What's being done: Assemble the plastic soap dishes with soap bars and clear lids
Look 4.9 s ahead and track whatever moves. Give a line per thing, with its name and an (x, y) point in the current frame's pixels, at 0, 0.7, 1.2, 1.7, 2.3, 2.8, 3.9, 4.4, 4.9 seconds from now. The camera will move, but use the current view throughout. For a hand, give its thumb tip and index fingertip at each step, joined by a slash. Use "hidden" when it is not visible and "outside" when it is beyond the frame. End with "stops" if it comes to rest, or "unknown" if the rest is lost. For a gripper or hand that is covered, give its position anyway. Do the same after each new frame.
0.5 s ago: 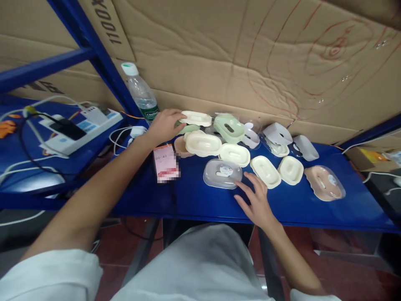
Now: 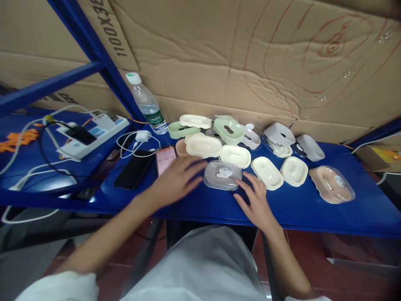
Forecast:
grey soap dish with clear lid: (222, 176) (222, 176) (216, 181) (220, 182) (217, 175) (221, 184) (375, 194) (364, 196) (364, 196)
cream soap dish base: (267, 173) (267, 173) (267, 173) (267, 173) (267, 173) (260, 180) (265, 183) (265, 183) (224, 194)
left hand: (201, 178)/(209, 166) (215, 200)/(218, 180) (212, 196)/(211, 190) (214, 196)/(220, 182) (205, 189)/(218, 175) (212, 202)/(223, 192) (212, 208)/(215, 198) (212, 207)/(215, 198) (212, 208)/(220, 194)
right hand: (237, 194)/(235, 180) (237, 151)/(237, 130) (227, 124)/(234, 111) (229, 180)/(220, 173) (281, 183)/(280, 173) (264, 196)/(264, 187) (364, 196)/(393, 196) (373, 197)/outside (228, 201)/(222, 182)

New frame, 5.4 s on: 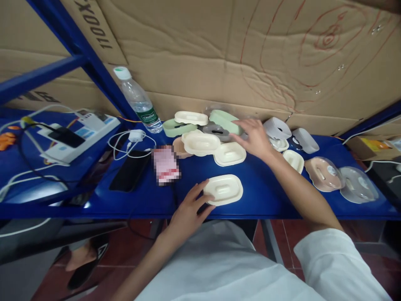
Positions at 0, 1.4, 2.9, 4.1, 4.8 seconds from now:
cream soap dish base: (223, 190) (222, 199) hidden hidden hidden
green slotted soap dish insert: (226, 122) (221, 185) (219, 193) hidden (329, 149)
clear plastic lid: (216, 112) (214, 121) (220, 189) hidden (330, 146)
left hand: (211, 204)/(214, 195) (211, 203)/(213, 183) (214, 204)/(212, 179) (214, 200)/(217, 190) (201, 158)/(206, 150)
right hand: (229, 135)/(229, 125) (209, 130)/(213, 110) (218, 209)/(215, 179) unknown

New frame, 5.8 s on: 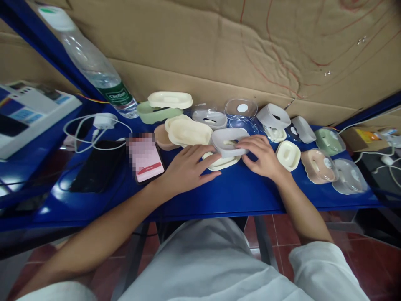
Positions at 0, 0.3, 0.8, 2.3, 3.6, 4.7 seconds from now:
grey slotted soap dish insert: (231, 141) (232, 144) (222, 153) (225, 160) (225, 157) (223, 157)
clear plastic lid: (243, 125) (243, 125) (243, 125) (226, 156) (226, 154) (223, 153)
right hand: (243, 154)/(234, 148) (246, 154)/(236, 148) (229, 169)/(224, 159) (241, 144)/(230, 142) (230, 174)/(223, 146) (228, 171)/(225, 143)

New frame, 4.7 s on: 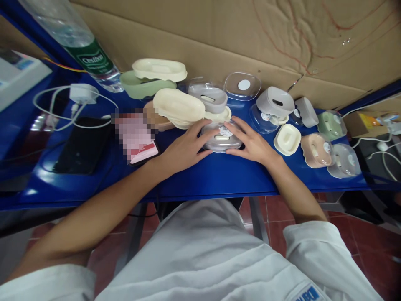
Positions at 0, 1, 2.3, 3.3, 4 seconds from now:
grey slotted soap dish insert: (221, 138) (268, 153) (298, 161) stops
clear plastic lid: (221, 134) (269, 149) (301, 158) stops
cream soap dish base: (179, 106) (179, 106) (220, 144) hidden (219, 165)
grey slotted soap dish insert: (208, 98) (208, 98) (217, 108) (220, 142) (219, 151)
left hand: (208, 150)/(220, 131) (211, 144)/(218, 132) (207, 152)/(211, 150) (213, 153)/(217, 147) (214, 166)/(215, 158)
right hand: (226, 153)/(223, 123) (262, 170)/(277, 141) (223, 121)/(216, 114) (219, 157)/(220, 146) (229, 134)/(225, 125)

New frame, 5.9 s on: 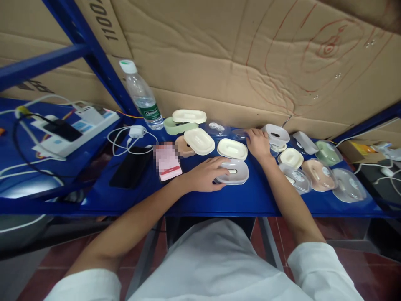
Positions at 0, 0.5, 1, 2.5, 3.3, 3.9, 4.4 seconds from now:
grey slotted soap dish insert: (231, 171) (235, 174) (233, 172) (236, 175) (346, 168) (336, 153) (344, 172)
clear plastic lid: (244, 134) (241, 158) (234, 169) (237, 172) (348, 165) (337, 151) (345, 169)
left hand: (224, 185)/(229, 178) (224, 189)/(226, 164) (225, 187)/(229, 156) (226, 187)/(234, 157) (224, 175)/(231, 172) (222, 175)/(227, 175) (222, 175)/(228, 176)
right hand: (248, 138)/(244, 132) (247, 164)/(241, 158) (242, 185)/(231, 174) (237, 190)/(241, 166) (334, 172)/(363, 164) (324, 161)/(351, 151) (329, 175)/(361, 170)

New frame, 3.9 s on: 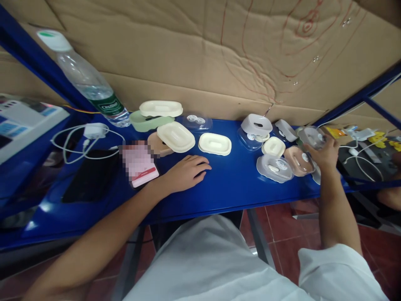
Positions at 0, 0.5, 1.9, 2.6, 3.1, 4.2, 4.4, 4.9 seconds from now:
grey slotted soap dish insert: (313, 139) (320, 156) (324, 159) stops
clear plastic lid: (314, 136) (321, 153) (326, 156) stops
cream soap dish base: (215, 144) (215, 144) (215, 144) (215, 144) (215, 144) (203, 158) (202, 159) (204, 163)
cream soap dish base: (175, 136) (175, 136) (202, 145) (225, 135) stops
peach slotted soap dish insert: (159, 145) (159, 145) (159, 145) (174, 150) (187, 139) (201, 148) (200, 148) (198, 153)
left hand: (205, 172)/(211, 171) (205, 173)/(211, 172) (205, 162)/(207, 155) (188, 156)/(187, 151) (195, 150)/(195, 143) (193, 158)/(196, 152) (193, 159)/(196, 156) (197, 160)/(191, 160)
right hand: (303, 147)/(325, 136) (307, 160)/(333, 152) (216, 156)/(208, 149) (231, 145)/(231, 133) (228, 148)/(227, 137) (212, 160)/(207, 148) (210, 161)/(205, 150) (223, 141)/(220, 130)

